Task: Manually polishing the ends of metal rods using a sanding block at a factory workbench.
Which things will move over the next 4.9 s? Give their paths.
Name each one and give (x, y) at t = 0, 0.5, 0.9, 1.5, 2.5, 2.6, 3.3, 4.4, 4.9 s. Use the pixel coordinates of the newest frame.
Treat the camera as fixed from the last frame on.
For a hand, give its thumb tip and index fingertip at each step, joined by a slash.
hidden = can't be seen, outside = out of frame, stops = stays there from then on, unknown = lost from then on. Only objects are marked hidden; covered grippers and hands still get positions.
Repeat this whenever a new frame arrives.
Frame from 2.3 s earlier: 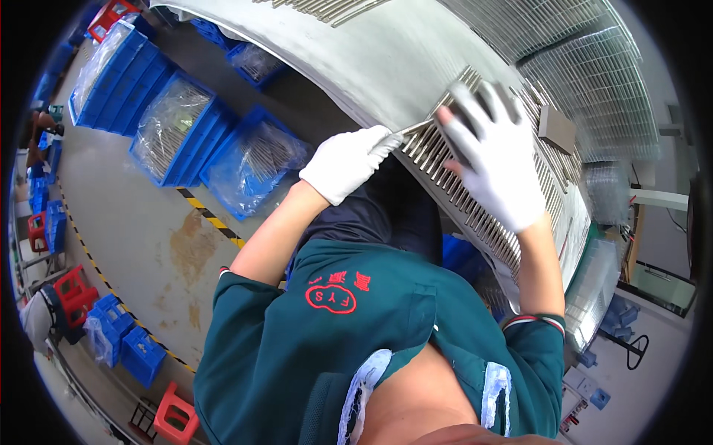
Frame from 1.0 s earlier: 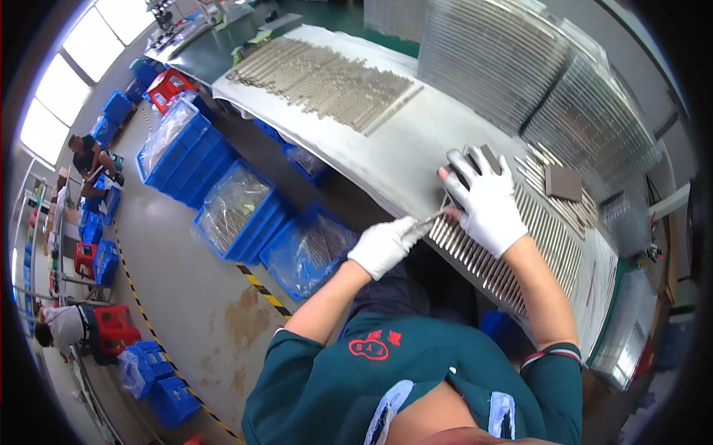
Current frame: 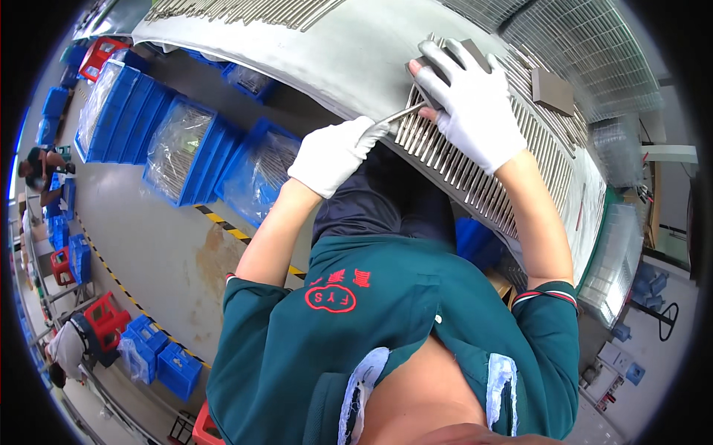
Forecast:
dark gray sanding block: (451, 72) (454, 91) (450, 75) (455, 92) (606, 191) (608, 194) (593, 178) (616, 172) (591, 166)
metal rod: (405, 111) (399, 117) (403, 114) (402, 116) (404, 114) (408, 106) (400, 77) (406, 78) (406, 78)
left hand: (380, 136)/(371, 130) (382, 137)/(375, 133) (381, 141)/(371, 132) (378, 139)/(371, 129) (368, 135)/(364, 125) (367, 132)/(365, 126) (397, 62)/(383, 53) (386, 57)/(381, 52) (380, 53)/(377, 47)
right hand: (427, 109)/(417, 66) (432, 133)/(419, 90) (429, 114)/(420, 74) (432, 131)/(423, 90) (593, 189)/(613, 173) (595, 191)/(615, 177) (578, 172)/(600, 165) (600, 176)/(615, 166) (584, 175)/(600, 165)

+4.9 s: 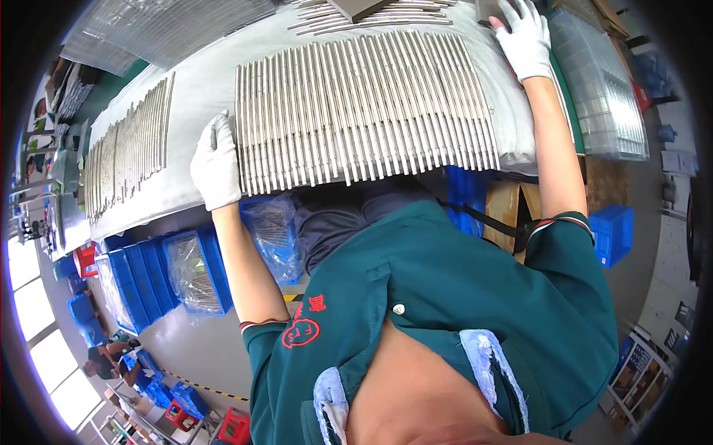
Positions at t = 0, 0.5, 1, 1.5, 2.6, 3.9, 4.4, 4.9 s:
row of metal rods: (363, 109) (363, 109) (366, 113) (369, 112) (347, 112) (335, 115) (338, 122) (336, 125)
left hand: (220, 121)/(220, 115) (220, 121)/(219, 114) (225, 121)/(223, 117) (224, 122)/(221, 116) (232, 117)/(228, 111) (214, 122)/(217, 113) (194, 128)/(207, 114) (189, 132)/(202, 115)
right hand: (495, 24)/(501, 0) (443, 59)/(431, 12) (392, 77)/(362, 34) (424, 74)/(398, 35) (347, 92)/(315, 55) (327, 74)/(291, 35) (280, 120)/(252, 100) (273, 123)/(246, 99)

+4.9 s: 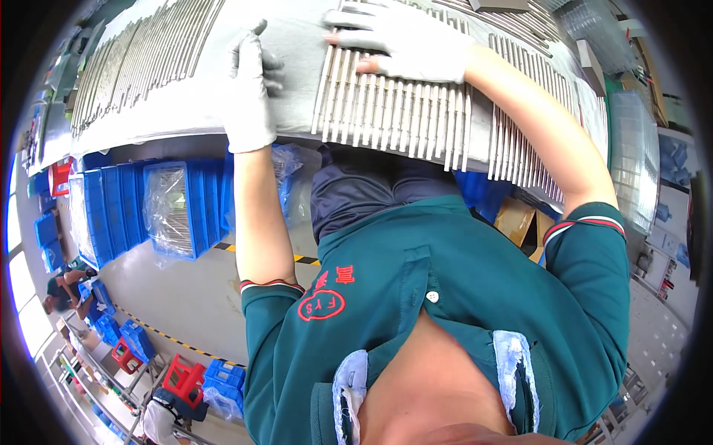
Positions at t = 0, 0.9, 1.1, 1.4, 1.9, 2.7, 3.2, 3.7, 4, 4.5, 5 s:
brown-gray sanding block: (499, 4) hidden hidden hidden hidden hidden outside (506, 71) (512, 108) (514, 115) (467, 127)
metal rod: hidden hidden hidden hidden hidden hidden hidden hidden (454, 88) (452, 102) (456, 109)
row of metal rods: (423, 98) (428, 92) (431, 91) (449, 94) (434, 92) (428, 93) stops
left hand: (252, 37)/(267, 26) (256, 35)/(261, 28) (254, 37)/(259, 30) (255, 35)/(260, 29) (253, 35)/(261, 28) (231, 55)/(244, 41) (368, 189)/(381, 183) (426, 173)/(432, 181) (446, 150)/(439, 182) (451, 168)/(450, 194) (461, 179)/(453, 209)
right hand: (357, 66)/(329, 29) (520, 112)/(509, 69) (503, 105)/(493, 59) (462, 85)/(448, 38) (502, 119)/(492, 67) unknown

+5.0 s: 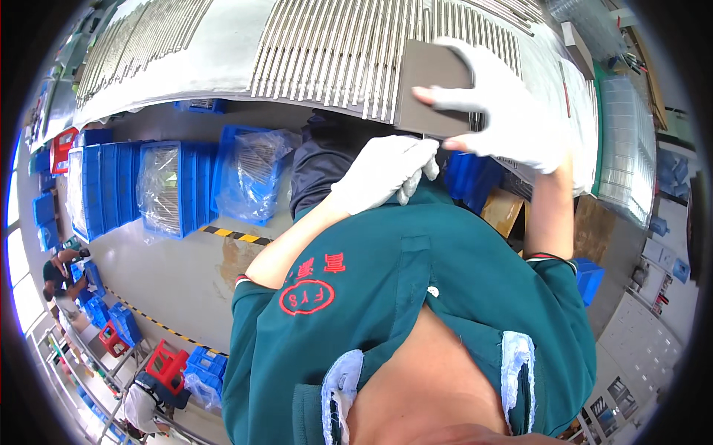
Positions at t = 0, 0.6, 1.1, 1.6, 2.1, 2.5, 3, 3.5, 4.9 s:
brown-gray sanding block: (435, 89) (481, 85) (421, 90) (462, 91) (517, 81) (458, 90) (530, 68) (506, 77) (491, 89)
left hand: (431, 144)/(426, 178) (433, 145)/(427, 180) (430, 152)/(425, 184) (426, 146)/(424, 183) (424, 141)/(426, 172) (427, 151)/(426, 181) (415, 127)/(420, 166) (427, 123)/(417, 141) (433, 139)/(433, 176)
right hand: (452, 147)/(424, 92) (484, 144)/(464, 81) (444, 149)/(419, 91) (472, 153)/(451, 92) (504, 128)/(514, 67) (463, 146)/(441, 93) (514, 115)/(529, 56) (497, 118)/(512, 63) (495, 145)/(480, 93)

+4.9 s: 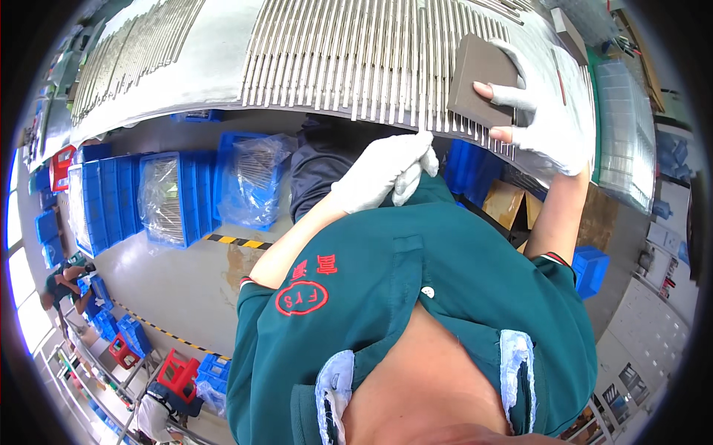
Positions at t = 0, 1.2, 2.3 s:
brown-gray sanding block: (483, 82) (497, 74) (483, 66)
left hand: (427, 137)/(429, 174) (434, 145)/(426, 173) (428, 131)/(439, 154)
right hand: (490, 139)/(473, 88) (497, 131)/(496, 68) (488, 131)/(482, 66)

